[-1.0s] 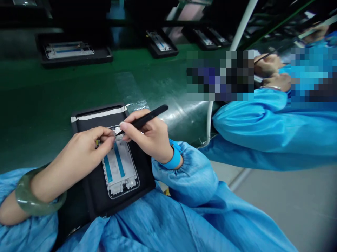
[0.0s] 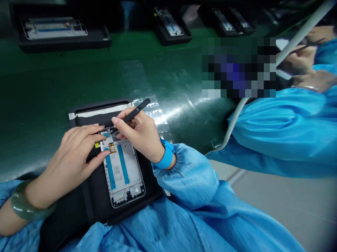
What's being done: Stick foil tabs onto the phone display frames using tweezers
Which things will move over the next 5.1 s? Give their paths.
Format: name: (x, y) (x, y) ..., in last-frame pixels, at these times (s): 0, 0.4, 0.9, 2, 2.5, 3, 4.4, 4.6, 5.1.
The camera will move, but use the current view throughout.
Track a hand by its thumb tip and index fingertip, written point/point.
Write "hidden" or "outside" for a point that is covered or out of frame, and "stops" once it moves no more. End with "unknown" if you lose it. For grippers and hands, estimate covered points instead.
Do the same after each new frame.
black tweezers: (131, 115) (130, 116) (130, 116) (134, 110) (134, 110) (134, 112) (123, 122) (124, 119) (126, 120)
left hand: (107, 152)/(105, 138) (107, 153)/(106, 138) (106, 152)/(110, 136) (106, 149)/(109, 135) (106, 149)/(111, 132) (106, 147)/(110, 129) (106, 148)/(107, 132) stops
right hand: (111, 121)/(118, 119) (111, 120)/(118, 119) (110, 121)/(117, 119) (112, 114)/(119, 111) (114, 114)/(118, 111) (113, 117)/(116, 114) (105, 125)/(106, 123) (105, 122)/(107, 120) (109, 122)/(110, 121)

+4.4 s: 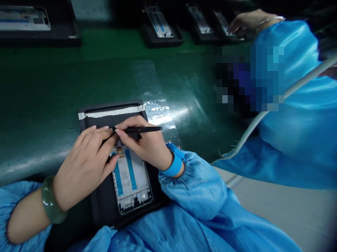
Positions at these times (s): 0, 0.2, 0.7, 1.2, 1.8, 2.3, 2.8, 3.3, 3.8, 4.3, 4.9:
black tweezers: (138, 130) (138, 126) (140, 127) (140, 124) (139, 128) (243, 147) (232, 131) (217, 128) (222, 130) (223, 129) (210, 124)
white-taped black tray with phone frame: (125, 167) (125, 167) (125, 167) (125, 167) (125, 167) (123, 165) (108, 140) (97, 121) (87, 90) (74, 43) (31, 36)
left hand: (116, 154)/(117, 136) (115, 154)/(118, 136) (115, 155)/(117, 136) (115, 155)/(117, 136) (114, 154)/(117, 141) (147, 164)/(135, 154) (147, 130)/(131, 124) (144, 110)/(126, 100) (131, 69)/(117, 47) (120, 57)/(124, 48) (151, 103)/(152, 91)
right hand: (118, 131)/(119, 129) (118, 128)/(120, 126) (122, 128)/(124, 128) (119, 128)/(123, 126) (123, 129)/(124, 130) (203, 134)/(204, 133) (208, 123)/(209, 122) (193, 124)/(198, 123) (196, 124)/(203, 121) (197, 124)/(204, 122) (198, 118)/(198, 121)

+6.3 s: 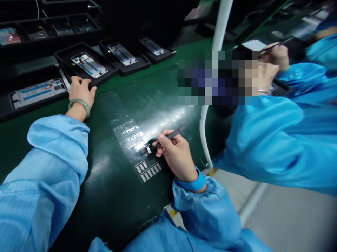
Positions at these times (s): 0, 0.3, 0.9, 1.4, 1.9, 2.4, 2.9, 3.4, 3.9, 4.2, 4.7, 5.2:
black tweezers: (168, 137) (167, 137) (167, 137) (135, 159) (149, 131) (69, 163) (49, 167) (59, 160) (60, 159) (60, 159) (60, 161) (57, 160)
plain black tray with phone frame: (88, 65) (87, 68) (87, 152) (73, 207) stops
clear backing sheet with foil tabs: (133, 141) (133, 141) (133, 141) (119, 151) (126, 131) (137, 132) stops
small silver foil tab: (148, 148) (147, 147) (146, 142) (106, 172) (132, 142) (42, 184) (42, 187) (53, 188) (55, 187) (55, 187) (54, 183) (55, 180)
left hand: (98, 89)/(95, 82) (91, 91)/(91, 86) (62, 212)/(69, 201) outside outside/(67, 251) (47, 192)/(47, 185) (42, 197)/(47, 191) (52, 201)/(49, 191) (52, 202)/(49, 192) (52, 202)/(50, 192) (53, 201)/(56, 183) (55, 199)/(55, 181)
right hand: (158, 134)/(160, 136) (157, 132)/(160, 135) (162, 132)/(163, 134) (119, 164)/(128, 156) (138, 134)/(143, 129) (49, 173)/(68, 160) (26, 190)/(45, 172) (40, 181)/(54, 167) (41, 180)/(55, 166) (41, 180)/(54, 167) (45, 177)/(52, 170) (37, 175)/(46, 164)

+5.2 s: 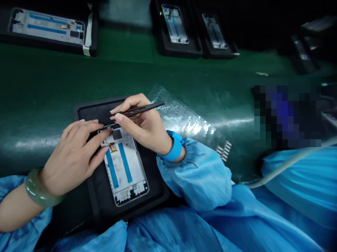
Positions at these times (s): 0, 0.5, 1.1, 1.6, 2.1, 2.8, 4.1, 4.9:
black tweezers: (137, 111) (132, 118) (130, 121) (132, 119) (130, 120) (130, 116) (138, 116) (131, 124)
right hand: (116, 117)/(121, 110) (116, 123)/(116, 121) (117, 125)/(114, 124) (115, 124)/(116, 121) (114, 124)/(113, 122) (111, 124)/(115, 120) (115, 122)/(121, 117) (112, 129)/(114, 126)

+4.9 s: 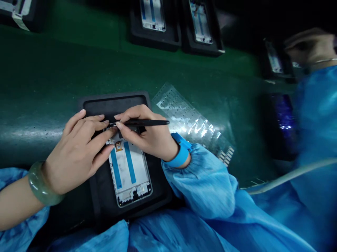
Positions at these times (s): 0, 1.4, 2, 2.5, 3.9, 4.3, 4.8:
black tweezers: (140, 123) (142, 108) (143, 108) (141, 109) (143, 115) (149, 118) (143, 112)
right hand: (119, 126)/(121, 124) (119, 117)/(123, 114) (121, 117)/(124, 114) (120, 119)/(121, 116) (119, 123)/(121, 119) (120, 126)/(122, 118) (119, 119)/(122, 116)

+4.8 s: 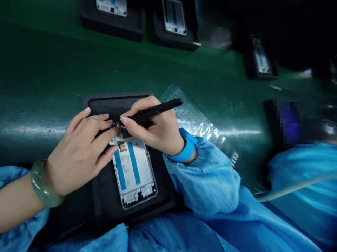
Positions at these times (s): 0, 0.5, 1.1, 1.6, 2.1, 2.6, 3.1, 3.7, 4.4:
black tweezers: (151, 112) (150, 113) (147, 130) (150, 114) (144, 123) (145, 109) (152, 110) (143, 115) (148, 111)
left hand: (113, 145)/(120, 128) (112, 145)/(120, 128) (112, 145)/(119, 130) (113, 145)/(121, 128) (112, 145)/(119, 130) (112, 145)/(120, 128) (112, 140)/(115, 123) (111, 140)/(114, 129) (111, 139)/(112, 133)
right hand: (125, 119)/(128, 115) (124, 121)/(127, 116) (121, 131)/(123, 127) (124, 121)/(126, 115) (119, 125)/(120, 123) (123, 115)/(125, 113) (127, 117)/(130, 115) (124, 118)/(123, 118) (126, 117)/(128, 115)

